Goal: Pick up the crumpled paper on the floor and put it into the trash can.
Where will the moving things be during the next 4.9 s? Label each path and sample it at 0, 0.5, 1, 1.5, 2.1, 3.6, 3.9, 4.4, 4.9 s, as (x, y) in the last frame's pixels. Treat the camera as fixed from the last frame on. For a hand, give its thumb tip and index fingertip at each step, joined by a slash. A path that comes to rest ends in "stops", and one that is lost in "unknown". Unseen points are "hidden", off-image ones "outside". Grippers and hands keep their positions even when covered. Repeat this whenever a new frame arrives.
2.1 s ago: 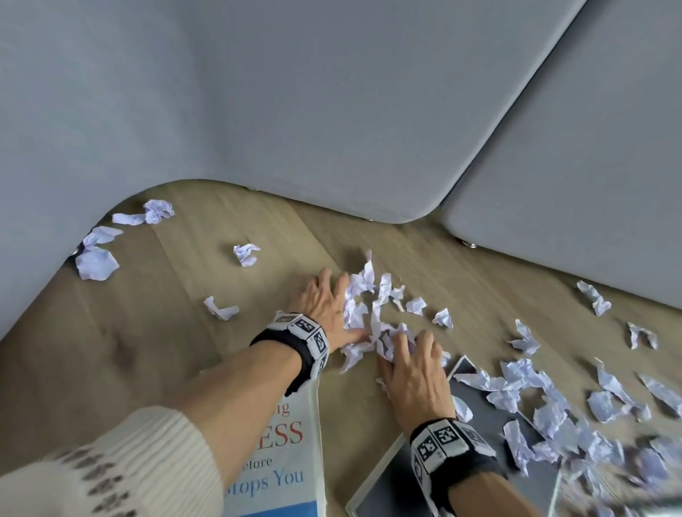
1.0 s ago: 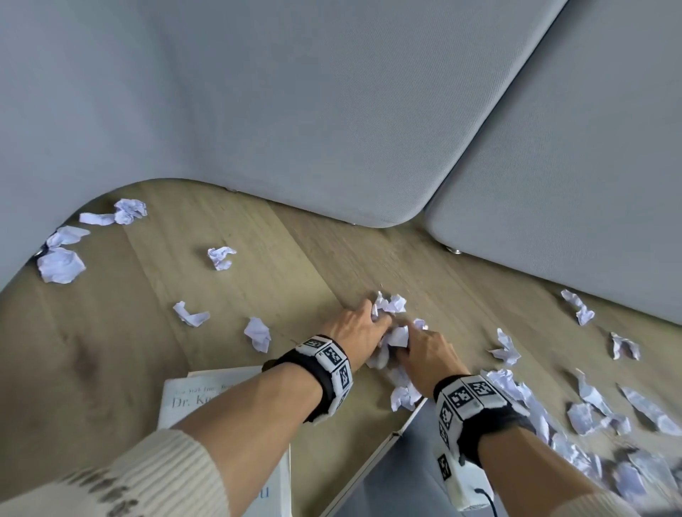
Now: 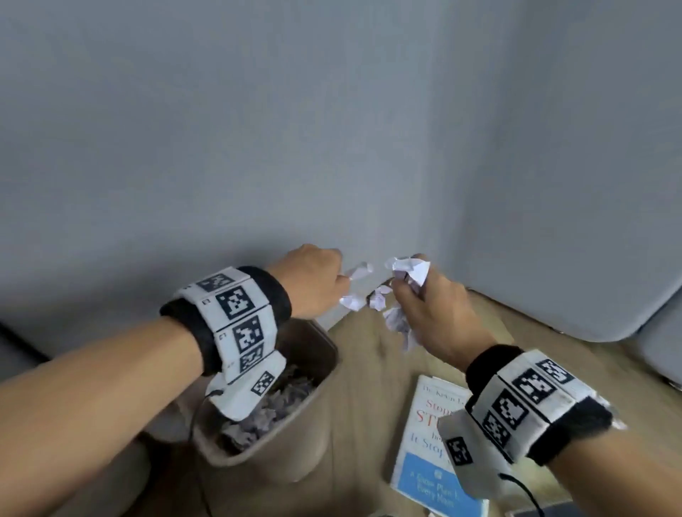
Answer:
handful of crumpled paper: (355, 279) (250, 403) hidden hidden hidden hidden hidden hidden hidden
handful of crumpled paper: (406, 277) (277, 340) hidden hidden hidden hidden hidden hidden hidden
small crumpled paper ball: (458, 323) (458, 323) (458, 323) (458, 323) (458, 323) (458, 323) (458, 323) (458, 323) (458, 309)
curved crumpled paper scrap: (437, 348) (437, 348) (437, 348) (437, 348) (437, 348) (437, 348) (437, 348) (423, 340) hidden
left hand: (346, 271)/(332, 277) (220, 357)/(236, 332) (306, 327)/(309, 330) outside (366, 480)/(371, 482) (508, 398)/(526, 395) (486, 364)/(464, 358) (456, 341)/(454, 335) (400, 345)/(403, 333)
right hand: (401, 275)/(401, 287) (264, 296)/(255, 323) (350, 295)/(330, 307) (434, 471)/(436, 479) outside (596, 429)/(601, 434) (587, 390)/(621, 402) (542, 361)/(543, 364) (448, 329)/(453, 324)

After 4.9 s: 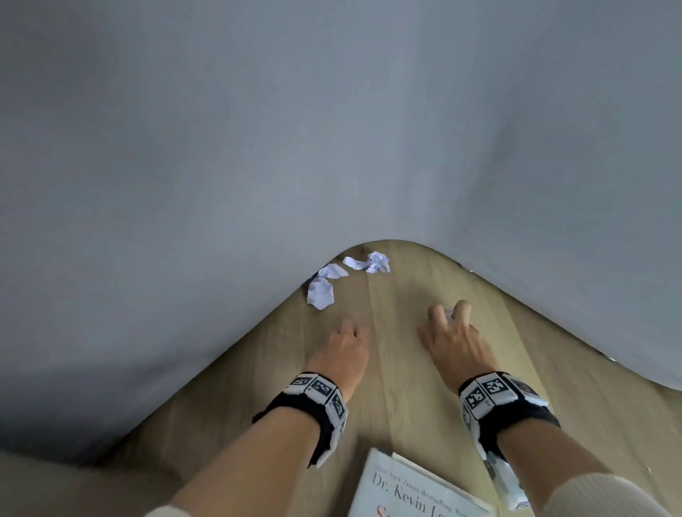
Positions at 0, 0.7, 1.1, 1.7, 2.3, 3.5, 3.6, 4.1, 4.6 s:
handful of crumpled paper: (323, 288) (328, 286) (350, 318) (426, 343) (438, 365) outside outside outside hidden
handful of crumpled paper: (374, 262) (364, 261) (393, 320) outside outside hidden hidden hidden hidden
left hand: (346, 374)/(354, 354) (312, 333)/(323, 322) (330, 331)/(337, 317) (425, 347)/(416, 326) (423, 362)/(418, 355) unknown
right hand: (429, 345)/(437, 338) (373, 285)/(362, 263) (409, 330)/(388, 321) outside outside unknown

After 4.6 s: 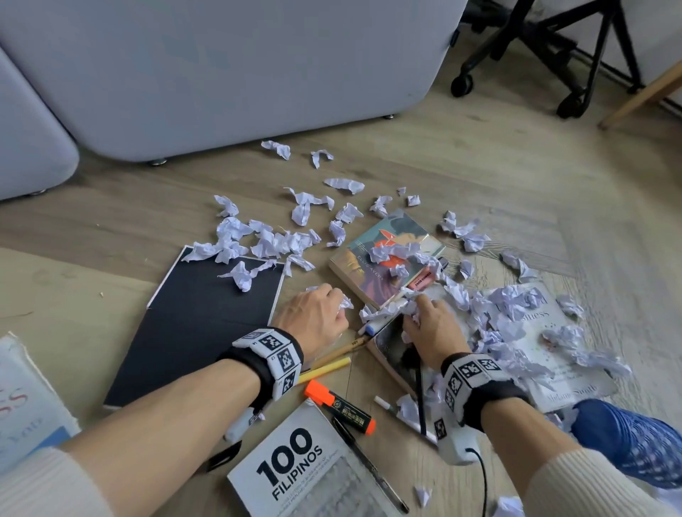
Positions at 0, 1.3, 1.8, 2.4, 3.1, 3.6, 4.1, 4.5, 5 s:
blue mesh pen holder: (631, 439) (631, 439) (631, 439) (631, 439) (631, 439) (631, 439) (631, 439) (635, 440) outside
handful of crumpled paper: hidden hidden hidden hidden hidden (425, 411) (466, 403) (479, 389) (489, 392)
handful of crumpled paper: hidden hidden hidden hidden hidden hidden (538, 449) (537, 430) (504, 421)

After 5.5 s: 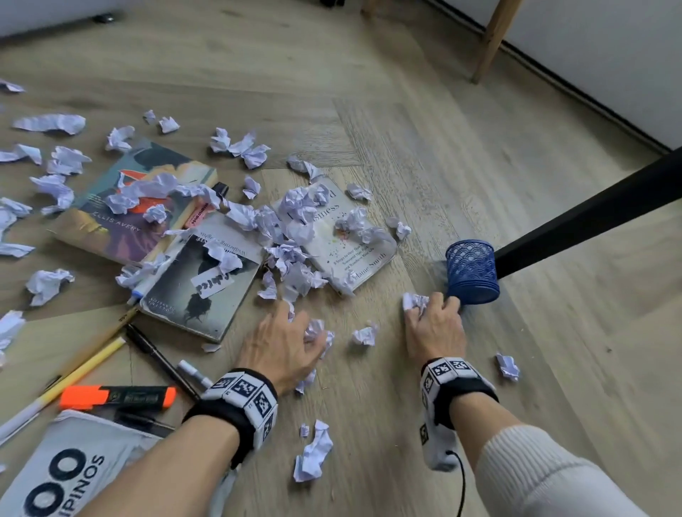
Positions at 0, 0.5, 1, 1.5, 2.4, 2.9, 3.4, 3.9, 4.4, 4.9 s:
handful of crumpled paper: (314, 334) (312, 317) (357, 332) (343, 332) (221, 300) hidden hidden hidden hidden hidden
handful of crumpled paper: (416, 305) (444, 295) (396, 329) (519, 364) (332, 331) hidden hidden hidden hidden hidden
left hand: (326, 333)/(302, 338) (322, 339)/(312, 333) (355, 347)/(374, 322) (332, 347)/(342, 343) (211, 325)/(226, 308) unknown
right hand: (414, 307)/(428, 309) (440, 303)/(450, 304) (392, 340)/(405, 337) (523, 368)/(536, 365) (333, 340)/(343, 339) unknown

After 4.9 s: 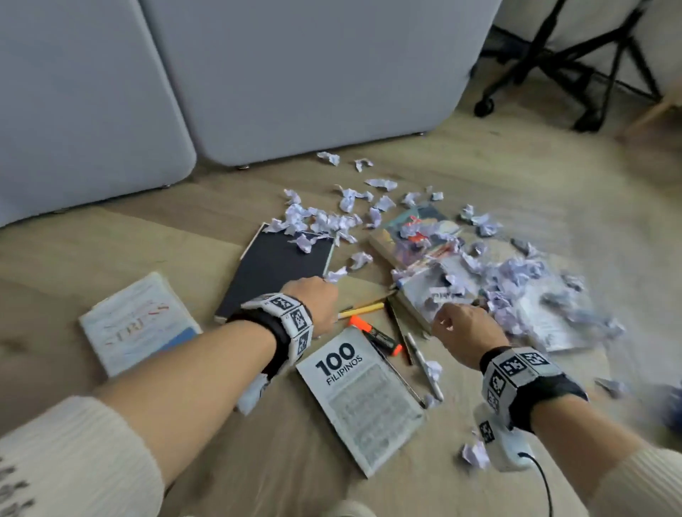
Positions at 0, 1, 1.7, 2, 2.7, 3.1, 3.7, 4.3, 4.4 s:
handful of crumpled paper: (499, 309) (499, 309) (469, 323) (495, 347) (494, 347) (486, 345) (494, 338) (474, 338) (470, 338)
left hand: (333, 311)/(327, 309) (426, 363)/(436, 369) (428, 328)/(412, 315) (415, 317)/(418, 314) (419, 374)/(407, 357) (405, 360)/(410, 363) (433, 325)/(419, 326) (405, 311)/(408, 308) (393, 297)/(390, 303)
right hand: (430, 317)/(436, 324) (514, 355)/(510, 349) (467, 325)/(475, 320) (492, 343)/(498, 342) (491, 352)/(499, 358) (476, 355)/(480, 338) (489, 340)/(489, 343) (470, 336)/(479, 341) (469, 339)/(477, 341)

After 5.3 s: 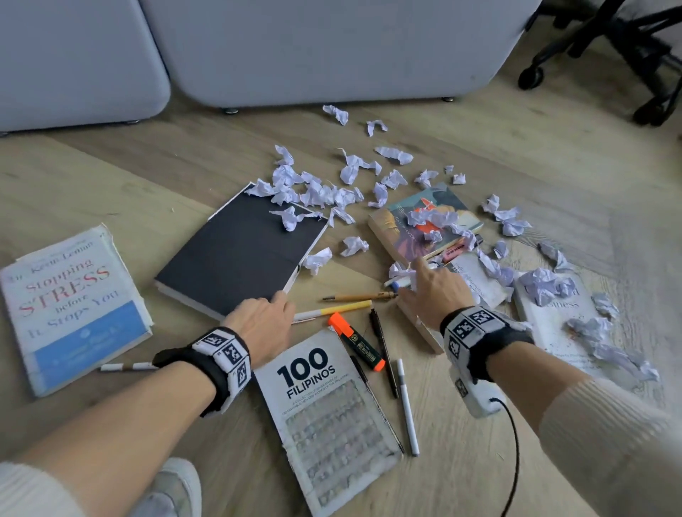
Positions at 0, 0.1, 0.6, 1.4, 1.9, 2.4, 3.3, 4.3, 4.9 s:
handful of crumpled paper: (405, 275) (400, 274) (393, 252) (359, 275) (353, 266) (351, 270) (294, 239) outside hidden
handful of crumpled paper: (304, 192) (304, 192) (304, 192) (304, 192) (307, 183) (325, 192) (212, 197) hidden hidden
left hand: (294, 321)/(285, 311) (282, 316)/(277, 311) (267, 323)/(261, 312) (315, 282)/(325, 266) (301, 177)/(278, 183) (342, 196)/(311, 188) (204, 206)/(187, 211) unknown
right hand: (401, 283)/(415, 266) (401, 276)/(407, 257) (384, 246)/(394, 259) (347, 268)/(354, 261) (329, 266)/(347, 246) (336, 256)/(348, 244) (284, 251)/(289, 239) unknown

